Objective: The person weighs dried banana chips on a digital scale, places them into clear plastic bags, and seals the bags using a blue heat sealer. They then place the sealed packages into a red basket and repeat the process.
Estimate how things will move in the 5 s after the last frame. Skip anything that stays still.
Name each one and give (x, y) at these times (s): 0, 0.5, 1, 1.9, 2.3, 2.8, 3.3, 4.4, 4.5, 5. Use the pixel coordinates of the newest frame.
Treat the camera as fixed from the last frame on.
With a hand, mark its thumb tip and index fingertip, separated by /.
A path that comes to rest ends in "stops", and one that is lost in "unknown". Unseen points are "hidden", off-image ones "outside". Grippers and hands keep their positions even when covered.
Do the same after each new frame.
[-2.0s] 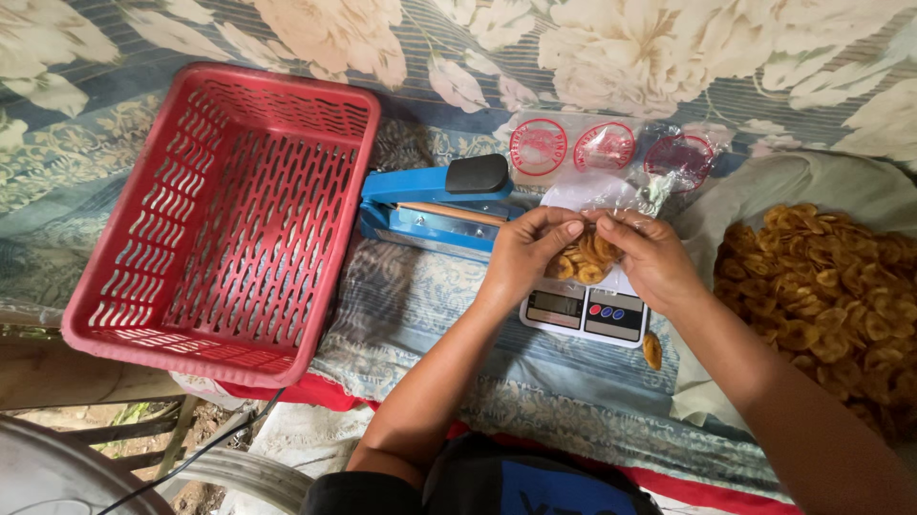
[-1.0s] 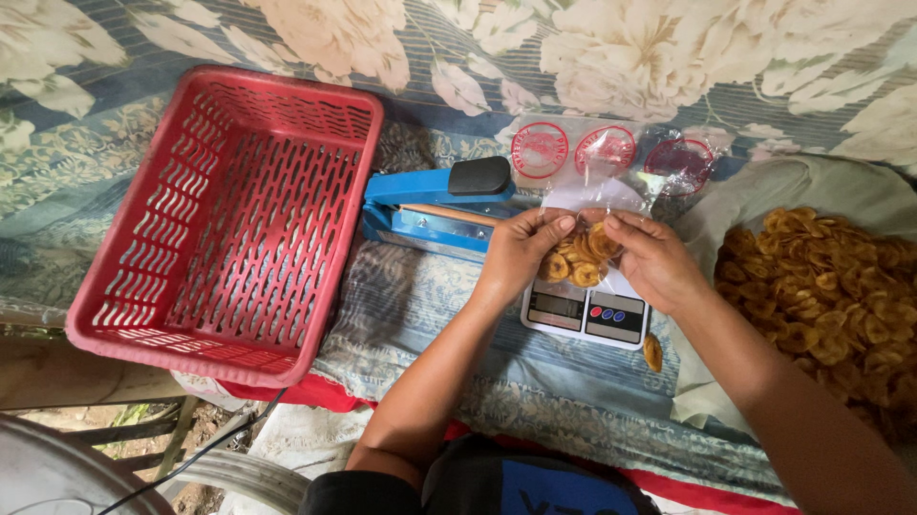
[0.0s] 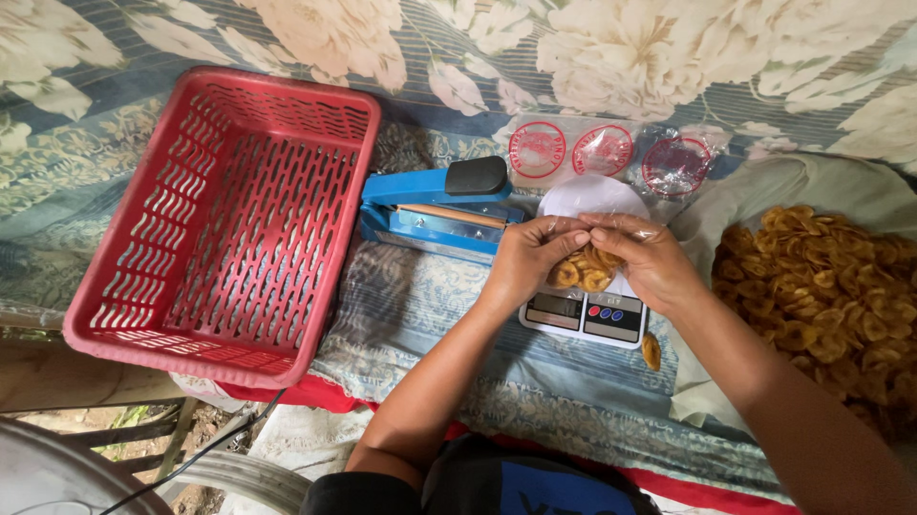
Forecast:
clear plastic bag of banana chips: (586, 262) (587, 260) (586, 263) (556, 247) (525, 217) (459, 223) (452, 221) stops
left hand: (582, 237)/(586, 231) (580, 234)/(586, 230) (576, 232)/(557, 215) (511, 249)/(509, 256) (473, 228)/(477, 230) (454, 238)/(459, 249) stops
right hand: (600, 236)/(586, 222) (602, 231)/(587, 222) (602, 242)/(592, 232) (540, 233)/(551, 229) (490, 185)/(481, 168) (508, 195)/(516, 188) (492, 183)/(488, 178) (391, 151)/(392, 131) (398, 152)/(399, 136) (428, 172)/(427, 163)

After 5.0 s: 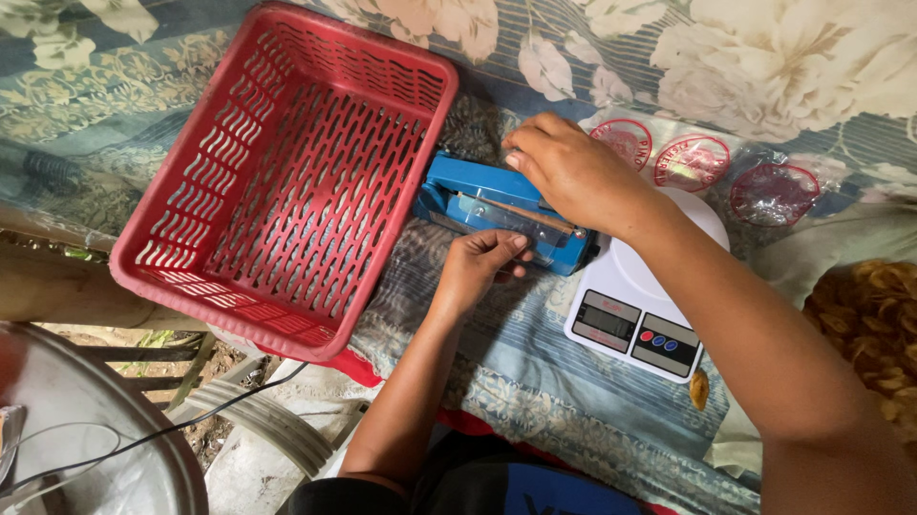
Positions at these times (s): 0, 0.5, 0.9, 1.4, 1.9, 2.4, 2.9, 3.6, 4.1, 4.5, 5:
left hand: (519, 238)/(526, 248) (520, 238)/(526, 248) (521, 237)/(526, 247) (521, 238)/(526, 246) (519, 239)/(525, 247) (518, 240)/(524, 247) (517, 240)/(524, 248) (516, 236)/(524, 242) (524, 225)/(534, 232) (536, 220)/(546, 227) (537, 221)/(546, 229)
right hand: (513, 160)/(511, 148) (520, 169)/(513, 161) (519, 170)/(515, 164) (522, 173)/(515, 167) (522, 174)/(513, 163) (523, 171)/(512, 159) (528, 172)/(510, 159) (528, 165)/(516, 159) (525, 154)/(512, 144) stops

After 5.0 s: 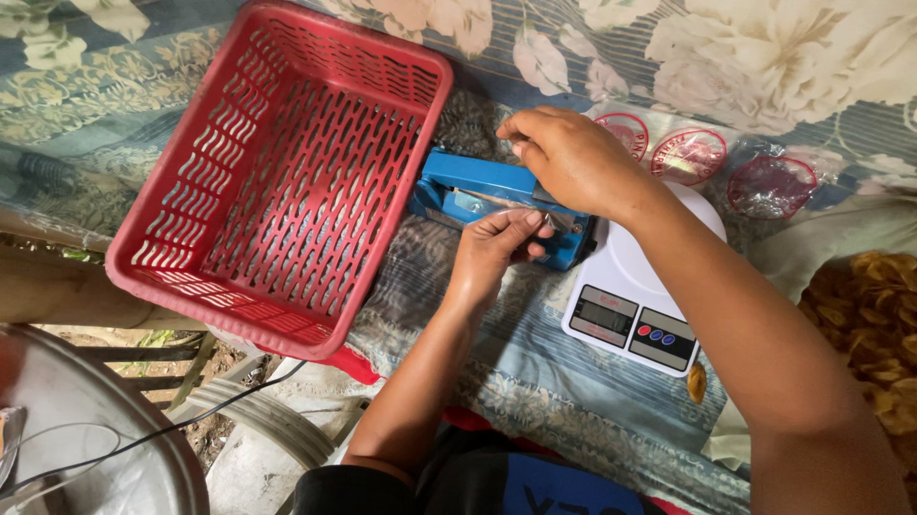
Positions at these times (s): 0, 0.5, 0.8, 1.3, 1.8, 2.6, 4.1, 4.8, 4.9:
clear plastic bag of banana chips: (516, 202) (509, 207) (507, 208) (505, 210) (501, 214) (503, 210) stops
left hand: (533, 216)/(543, 224) (528, 228)/(535, 235) (529, 228)/(535, 235) (524, 233)/(532, 239) (524, 239)/(532, 242) (528, 233)/(536, 239) (519, 225)/(528, 229) stops
right hand: (519, 144)/(507, 131) (519, 152)/(508, 139) (520, 157)/(509, 144) (520, 155)/(508, 145) (516, 149)/(502, 136) (513, 146)/(499, 133) (518, 156)/(505, 148) stops

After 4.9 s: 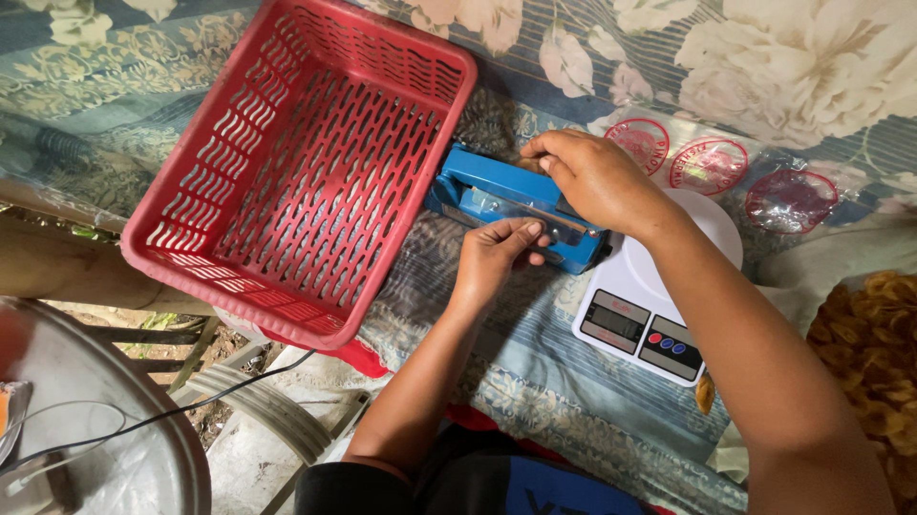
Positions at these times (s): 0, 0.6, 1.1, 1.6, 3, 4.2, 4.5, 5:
right hand: (544, 161)/(530, 151) (545, 163)/(530, 153) (543, 168)/(529, 163) (547, 170)/(529, 160) (569, 169)/(531, 154) (568, 170)/(535, 158) (569, 162)/(541, 150) (560, 134)/(534, 124)

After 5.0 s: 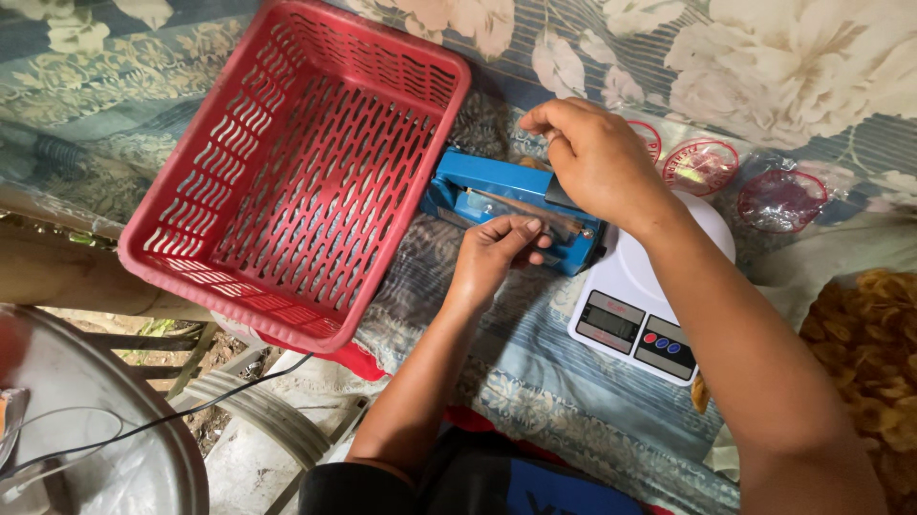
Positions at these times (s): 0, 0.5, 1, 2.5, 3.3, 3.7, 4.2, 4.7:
clear plastic bag of banana chips: (519, 206) (516, 215) (517, 214) (759, 227) (738, 229) (755, 217) stops
left hand: (531, 223)/(541, 232) (532, 233)/(542, 239) (537, 233)/(546, 238) (680, 218)/(681, 215) (732, 174)/(737, 154) (723, 204)/(735, 199) (718, 208)/(730, 198) (723, 227)/(730, 203)
right hand: (557, 134)/(531, 124) (561, 101)/(545, 93) (605, 134)/(592, 128) (795, 251)/(790, 219) (780, 229)/(763, 220) (800, 218)/(791, 204) (754, 240)/(751, 216) (751, 239)/(745, 219)

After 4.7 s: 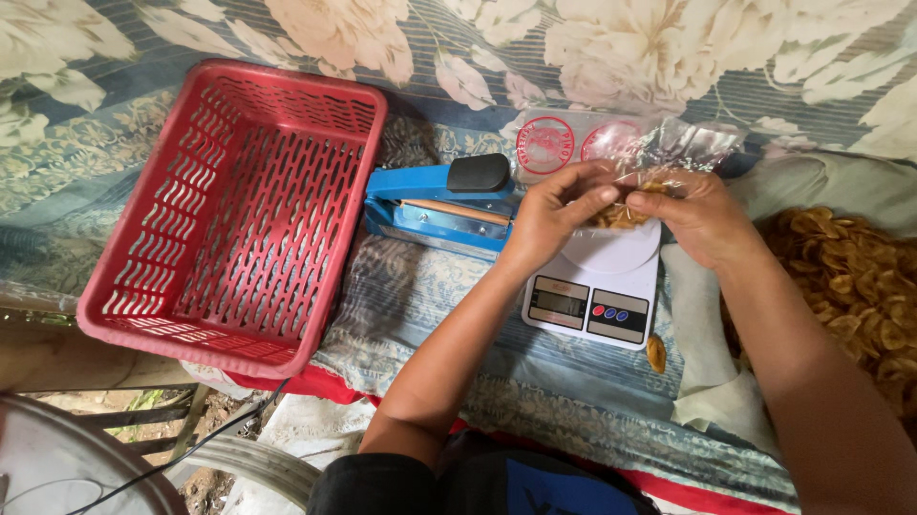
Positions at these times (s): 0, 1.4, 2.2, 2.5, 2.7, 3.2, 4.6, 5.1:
clear plastic bag of banana chips: (638, 183) (611, 168) (615, 181) (446, 144) (304, 90) (291, 129) hidden (322, 121)
empty clear bag with red round logo: (691, 149) (691, 149) (691, 149) (691, 149) (691, 149) hidden (665, 161) (672, 164)
left hand: (606, 194)/(610, 172) (598, 205)/(591, 171) (576, 197)/(579, 172) (400, 106)/(411, 103) (233, 44)/(256, 44) (262, 95)/(279, 100) outside (669, 174)/(665, 146)
right hand: (638, 201)/(630, 184) (624, 212)/(623, 170) (623, 212)/(611, 187) (497, 156)/(491, 126) (432, 113)/(424, 88) (544, 133)/(537, 122) (692, 133)/(692, 132) (676, 147)/(694, 144)

